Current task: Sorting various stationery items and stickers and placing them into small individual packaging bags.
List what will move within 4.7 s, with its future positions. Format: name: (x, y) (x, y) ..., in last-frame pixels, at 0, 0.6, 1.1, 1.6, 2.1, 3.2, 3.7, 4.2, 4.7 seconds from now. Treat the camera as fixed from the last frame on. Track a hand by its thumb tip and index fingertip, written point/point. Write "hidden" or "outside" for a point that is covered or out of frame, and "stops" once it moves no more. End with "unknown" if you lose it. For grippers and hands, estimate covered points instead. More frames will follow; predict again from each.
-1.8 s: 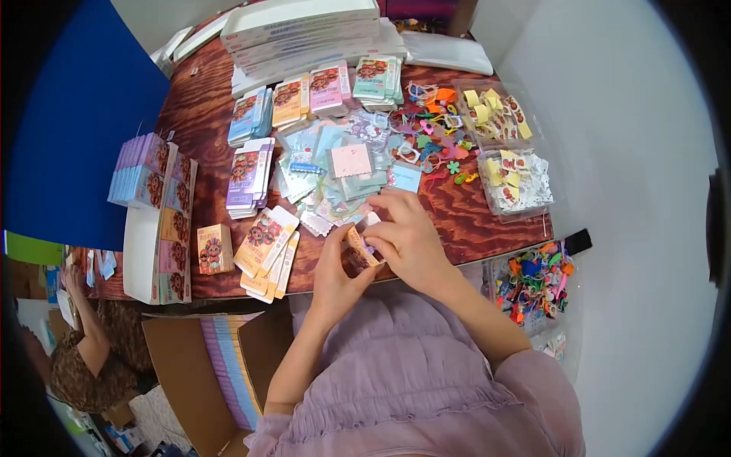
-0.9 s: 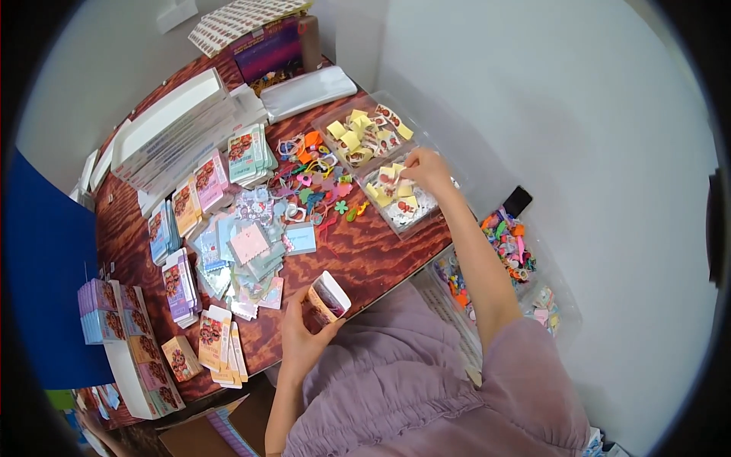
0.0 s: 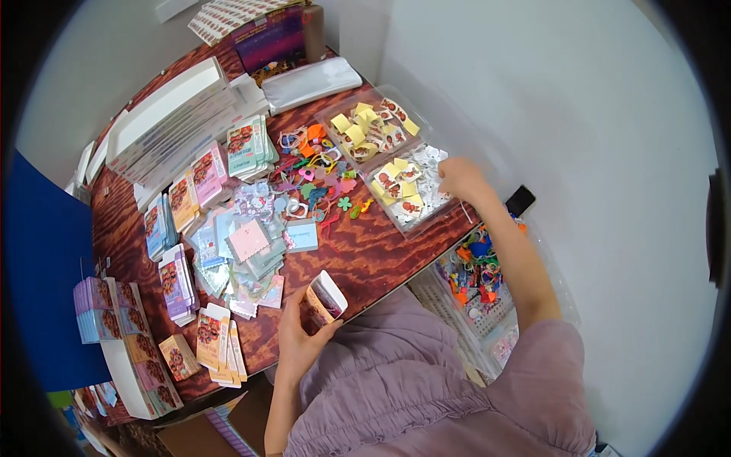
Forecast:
orange printed carton: (323, 300) (328, 300) (319, 288) (313, 298) (298, 302) (324, 342) (323, 346) (275, 342) (167, 362)
small cartoon stickers: (442, 156) (446, 166) (330, 284) (322, 291) (297, 298) hidden hidden hidden hidden
left hand: (337, 324)/(310, 289) (342, 323)/(314, 288) (332, 306)/(294, 276) (334, 309)/(292, 284) (328, 310)/(283, 292) (325, 339)/(298, 311) (322, 343)/(299, 313) (310, 354)/(260, 323) (240, 335)/(202, 313)
right hand: (443, 189)/(444, 180) (444, 165)/(444, 174) (326, 282)/(322, 280) (317, 284)/(314, 269) (313, 296)/(310, 285) (335, 313)/(330, 311) (334, 320)/(326, 314) (296, 326)/(286, 315) (289, 344)/(283, 341)

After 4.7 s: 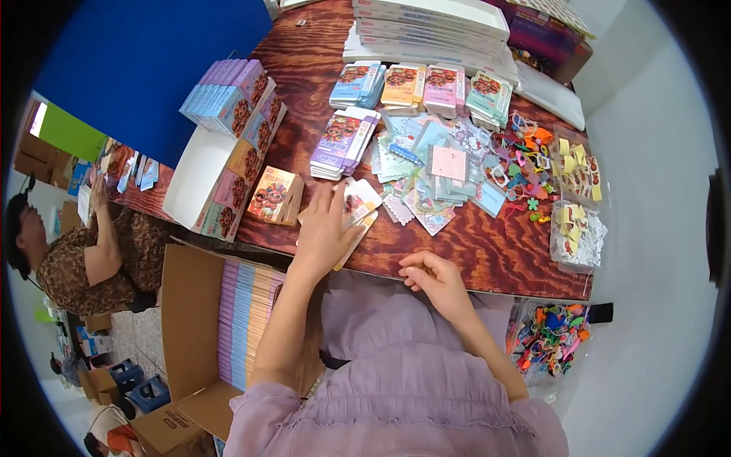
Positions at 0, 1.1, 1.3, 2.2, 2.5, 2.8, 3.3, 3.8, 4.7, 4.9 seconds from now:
orange printed carton: (352, 206) (405, 241) (406, 258) (431, 275) (437, 273) (432, 284) (432, 293) (430, 292) (427, 265) (395, 242)
left hand: (359, 228)/(343, 182) (404, 266)/(417, 225) (402, 288)/(406, 240) (431, 275)/(435, 262) (419, 266)/(420, 238) (415, 276)/(423, 253) (423, 284)/(424, 256) (422, 285)/(424, 256) (408, 264)/(410, 221) (415, 264)/(394, 207)
right hand: (407, 271)/(401, 264) (421, 249)/(429, 241) (430, 259)/(433, 259) (453, 262)/(450, 249) (461, 260)/(466, 249) (456, 267)/(455, 259) (450, 273)/(446, 261) (449, 267)/(454, 266) (458, 249)/(455, 239) (416, 228)/(415, 221)

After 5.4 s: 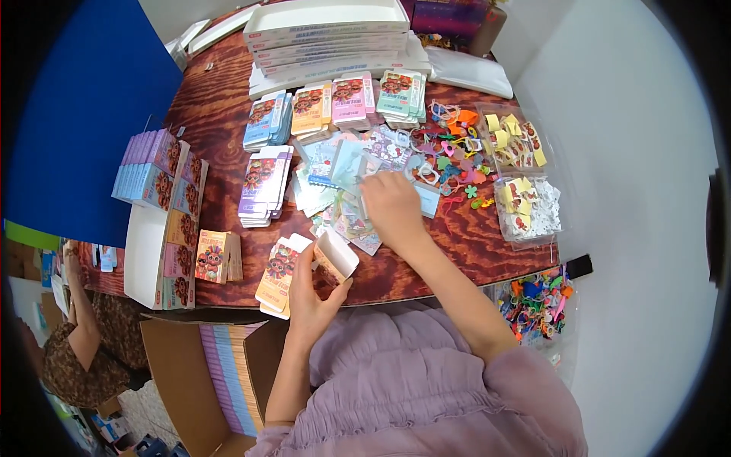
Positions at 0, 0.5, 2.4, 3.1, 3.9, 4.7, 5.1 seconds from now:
orange printed carton: (331, 260) (371, 263) (366, 271) (375, 271) stops
pink card packet: (382, 191) (395, 205) hidden hidden hidden hidden hidden
orange plastic keychain: (467, 118) (467, 118) hidden (455, 215) (391, 261) (399, 272) (398, 271)
left hand: (348, 281)/(316, 245) (375, 285)/(352, 246) (369, 289)/(348, 248) (381, 293)/(359, 249) (388, 285)/(368, 247) stops
right hand: (363, 192)/(369, 186) (424, 185)/(423, 188) (455, 114)/(458, 101) (450, 213)/(455, 197) (395, 261)/(396, 250) (388, 282)/(389, 264) (400, 277)/(407, 258)

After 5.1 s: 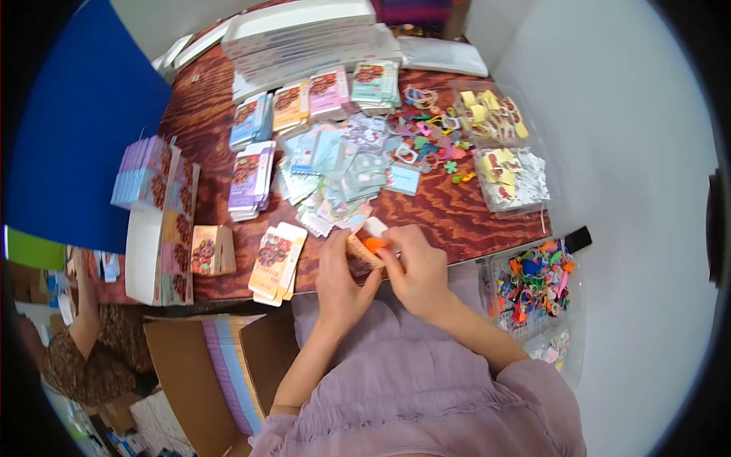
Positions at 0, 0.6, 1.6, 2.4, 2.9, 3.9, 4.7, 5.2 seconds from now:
orange printed carton: (364, 251) (389, 236) hidden (392, 239) (392, 237) (375, 250) (392, 261) (393, 258)
small cartoon stickers: hidden hidden (527, 163) (536, 177) (400, 228) hidden (391, 242) (401, 243)
left hand: (375, 269)/(345, 231) (386, 257)/(365, 218) unknown
right hand: (380, 252)/(384, 232) (495, 185)/(497, 183) (527, 174)/(528, 173) (531, 174)/(535, 180) (404, 231)/(410, 231) (381, 232)/(378, 223) (407, 256)/(400, 244) (414, 251)/(411, 234)

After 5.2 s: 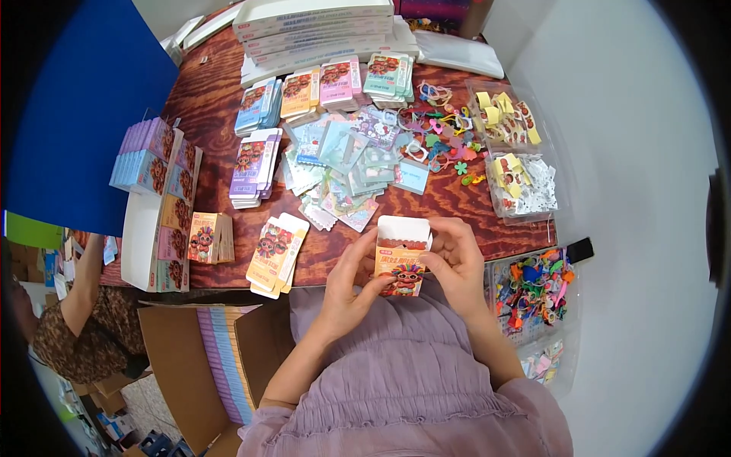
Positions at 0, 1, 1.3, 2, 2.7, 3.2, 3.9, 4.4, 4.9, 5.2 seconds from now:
orange printed carton: (401, 260) (385, 276) (384, 275) (391, 289) (326, 256) (198, 228) stops
orange printed carton: (276, 251) (276, 251) (276, 251) (276, 251) (276, 251) (271, 256) (345, 288) (371, 298) (378, 296) (367, 305)
left hand: (392, 279)/(376, 230) (376, 275)/(365, 240) (371, 269)/(373, 233) (383, 288)/(382, 247) (338, 279)/(300, 231) (220, 244)/(184, 222) (364, 303)/(365, 280) (360, 295)/(376, 279) (358, 301)/(351, 268) (350, 304)/(345, 278)
right hand: (422, 253)/(420, 235) (401, 255)/(397, 250) (405, 263)/(398, 249) (403, 266)/(403, 261) (340, 243)/(334, 235) (287, 248)/(275, 225) (364, 276)/(366, 262) (388, 285)/(381, 268) (389, 268)/(387, 251) (381, 284)/(377, 274)

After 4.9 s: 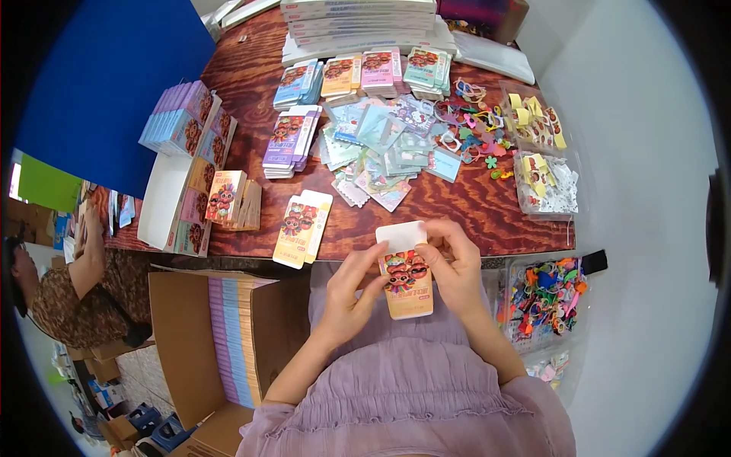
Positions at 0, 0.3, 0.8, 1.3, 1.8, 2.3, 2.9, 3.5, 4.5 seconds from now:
orange printed carton: (405, 273) (394, 281) (398, 270) (384, 268) (346, 217) (354, 213) (382, 216) (383, 219) (408, 236)
green card packet: (412, 152) (412, 152) (412, 152) (412, 152) (417, 146) (421, 140) (390, 188) (387, 216) (410, 234)
purple plastic keychain: hidden hidden hidden hidden hidden (455, 113) (455, 113) hidden (475, 220)
left hand: (384, 278)/(382, 242) (374, 281)/(374, 253) (381, 269)/(379, 230) (362, 244)/(369, 222) (369, 236)/(341, 196) (359, 233)/(333, 192) (380, 239)/(364, 192) (386, 243)/(365, 201) (408, 264)/(398, 216)
right hand: (419, 246)/(418, 229) (410, 261)/(407, 250) (414, 242)/(410, 240) (405, 238)/(400, 230) (375, 157)/(386, 141) (444, 138)/(440, 143) (401, 208)/(404, 199) (469, 112)/(460, 93) (488, 230)/(484, 209)

